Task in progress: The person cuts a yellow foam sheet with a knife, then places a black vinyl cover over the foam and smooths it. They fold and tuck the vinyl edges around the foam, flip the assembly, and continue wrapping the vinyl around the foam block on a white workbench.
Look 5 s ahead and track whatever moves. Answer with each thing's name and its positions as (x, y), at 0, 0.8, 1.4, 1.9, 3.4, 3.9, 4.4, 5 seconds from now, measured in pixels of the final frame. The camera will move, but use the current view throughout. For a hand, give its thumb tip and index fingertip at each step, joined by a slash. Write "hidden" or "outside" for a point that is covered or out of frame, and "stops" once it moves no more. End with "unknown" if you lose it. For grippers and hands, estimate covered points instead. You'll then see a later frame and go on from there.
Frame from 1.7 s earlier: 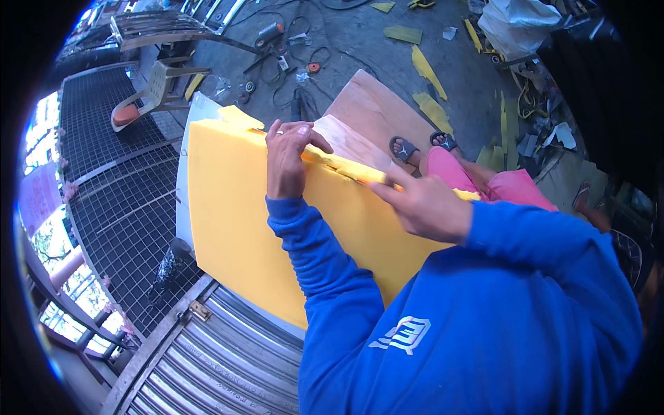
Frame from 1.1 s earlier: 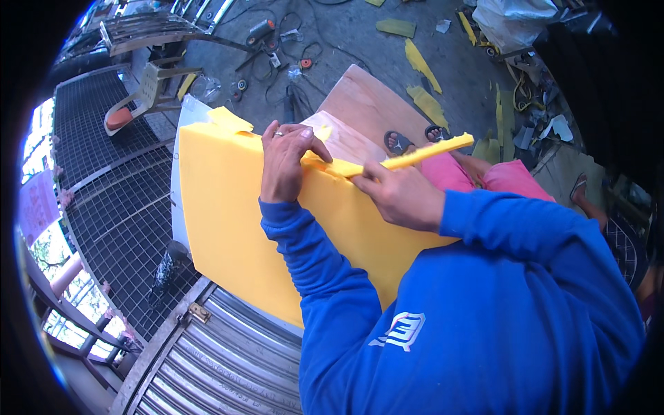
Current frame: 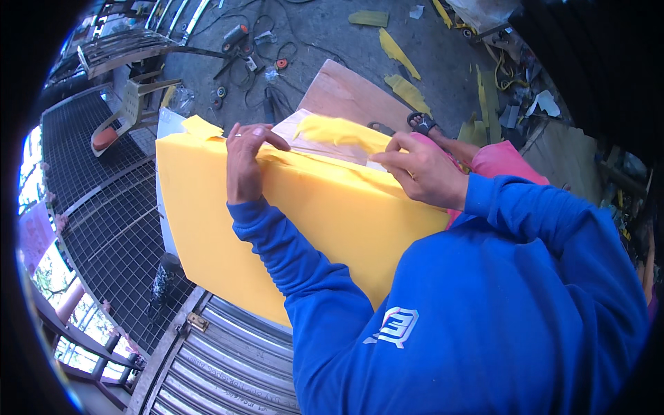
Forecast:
yellow foam block: (280, 223) (291, 224) (304, 221) (294, 227) stops
long thin knife blade: hidden (325, 173) (334, 165) (360, 105) (333, 40) (298, 35) (256, 110) (286, 107)
long yellow foam strip: (342, 133) (365, 109) stops
left hand: (259, 129)/(281, 146) (242, 127)/(260, 133) (175, 172)/(182, 156) (176, 178)/(176, 169) unknown
right hand: (395, 172)/(380, 164) (407, 184)/(390, 178) (404, 172)/(390, 166) (387, 148)/(371, 141) (359, 51)/(365, 55) (326, 34)/(329, 36) (287, 114)/(294, 125) (305, 117)/(315, 134)

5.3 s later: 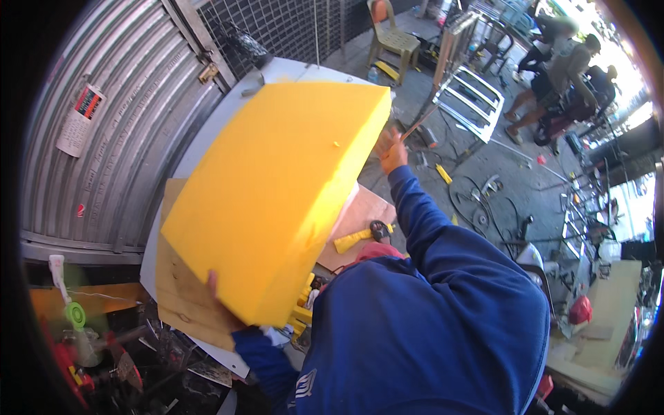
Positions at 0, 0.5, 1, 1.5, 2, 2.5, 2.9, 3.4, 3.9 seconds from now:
yellow foam block: (275, 192) (204, 134) (270, 200) (240, 214) (200, 253) (207, 253) (203, 251) (243, 242) (253, 214)
long thin knife blade: (415, 124) outside (272, 17) (248, 77) (228, 109) (270, 116) (281, 113) (281, 113) (284, 107)
left hand: (219, 279)/(216, 266) (67, 297)/(73, 286) (220, 266)/(199, 283) (201, 310)/(205, 303) (186, 332)/(191, 322) (175, 331)/(184, 321) (176, 329)/(187, 319) (195, 314)/(206, 305) (197, 286)/(212, 276)
right hand: (399, 134)/(391, 129) outside (302, 103)/(300, 101) (268, 97)/(275, 91) (237, 126)/(239, 131) (289, 125)/(299, 122) (225, 168)/(238, 179) (312, 169)/(308, 164) (303, 119)/(309, 115)

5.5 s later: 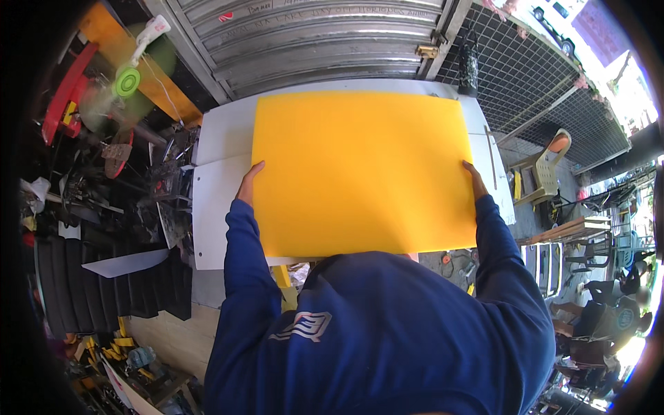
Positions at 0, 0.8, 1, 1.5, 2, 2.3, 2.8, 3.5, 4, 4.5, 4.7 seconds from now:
yellow foam block: (363, 171) (361, 134) (359, 132) (361, 126) (363, 167) (358, 192) (361, 184) (356, 186) (363, 179) (356, 170) (356, 170)
left hand: (260, 164)/(269, 164) (250, 192)/(250, 174) (258, 189)/(257, 171) (266, 178)/(259, 159) (270, 158)/(273, 159) (276, 176)/(274, 179) (252, 205)/(261, 209) (260, 216)/(267, 217) (251, 220)/(254, 223) (286, 303)/(288, 303) (271, 274)/(270, 274)
right hand: (464, 160)/(453, 165) (477, 166)/(471, 145) (477, 164)/(473, 146) (483, 157)/(479, 149) (463, 147)/(455, 150) (446, 161)/(442, 171) (458, 199)/(448, 202) (455, 207)/(446, 212) (463, 188)/(472, 178) (287, 160)/(287, 131) (292, 160)/(299, 132)

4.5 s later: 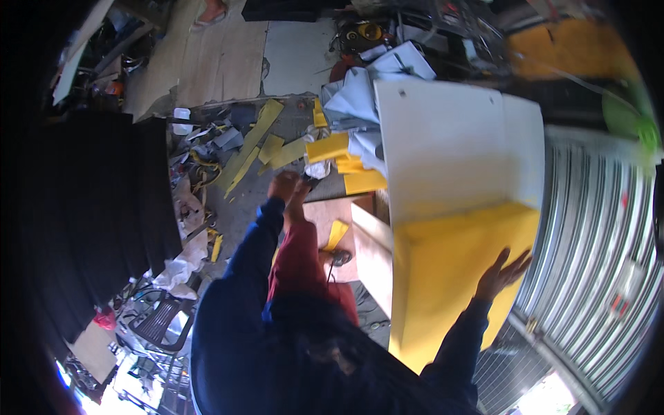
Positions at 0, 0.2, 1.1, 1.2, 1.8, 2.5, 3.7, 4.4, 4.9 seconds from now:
black and grey vinyl cover: (351, 109) (351, 109) (317, 107) (288, 116) (267, 384) (244, 404) outside outside outside
left hand: (298, 176)/(297, 176) (333, 149)/(330, 144) (283, 135)/(299, 116) (276, 156)/(289, 132) (300, 400)/(319, 399) (212, 354)/(216, 328) (192, 331)/(190, 331) outside (588, 399)/(599, 379)
right hand: (505, 252)/(527, 251) (501, 251)/(517, 252) (490, 259)/(511, 249) (501, 252)/(516, 252) (297, 404)/(313, 377) outside outside unknown

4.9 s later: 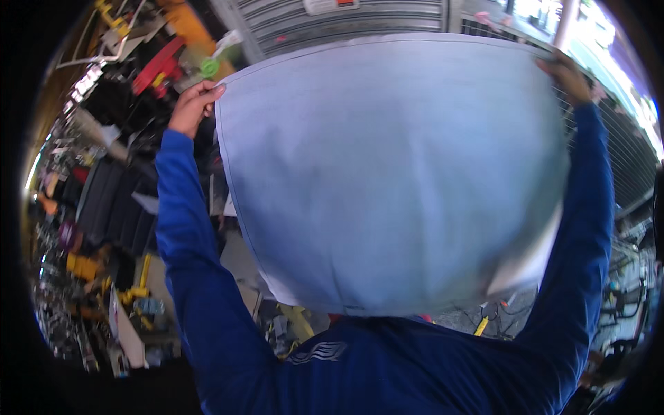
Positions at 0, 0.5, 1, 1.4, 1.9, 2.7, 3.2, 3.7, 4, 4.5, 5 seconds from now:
black and grey vinyl cover: (389, 171) (343, 39) (362, 159) (368, 169) (375, 171) (359, 168) (321, 157) (313, 161) (318, 163) (329, 152) (337, 152)
left hand: (224, 89)/(224, 88) (226, 20)/(228, 19) (268, 212)/(267, 207) (263, 204)/(261, 201) (264, 207)/(264, 209) (267, 206)/(271, 209) (282, 212)/(285, 206) (284, 214)/(286, 205) (283, 209)/(286, 206) (317, 166)/(306, 149) (320, 146)/(309, 133)
right hand: (542, 65)/(542, 64) (514, 6)/(519, 10) (461, 225)/(463, 221) (458, 213)/(464, 214) (467, 211)/(469, 209) (436, 193)/(443, 179) (289, 209)/(288, 206) (291, 215)/(282, 212) (293, 223)/(284, 214) (319, 114)/(313, 99) (323, 129)/(318, 126)

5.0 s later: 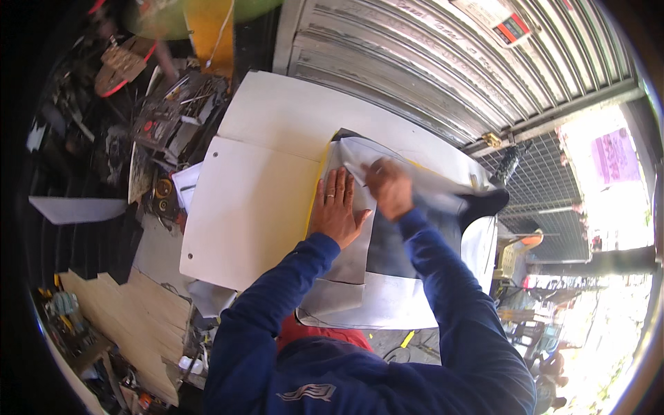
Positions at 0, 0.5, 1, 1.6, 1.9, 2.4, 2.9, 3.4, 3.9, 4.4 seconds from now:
black and grey vinyl cover: (394, 233) (393, 237) (394, 243) (397, 242) (397, 243) (404, 245) (403, 246) (410, 242) (422, 244) (407, 238)
left hand: (367, 209)/(349, 176) (366, 210)/(349, 176) (362, 211)/(347, 176) (349, 208)/(340, 174) (345, 200)/(342, 172) (413, 169)/(409, 161) (412, 163)/(406, 159) (424, 187)/(423, 165) (423, 187)/(419, 164) unknown
right hand: (371, 176)/(365, 166) (347, 139)/(352, 135) (334, 140)/(341, 135) (425, 177)/(427, 173) (430, 177)/(431, 175) (429, 177)/(432, 172) (429, 173)/(429, 173) (435, 173)/(439, 163) (474, 205)/(476, 201) (472, 198)/(469, 199)

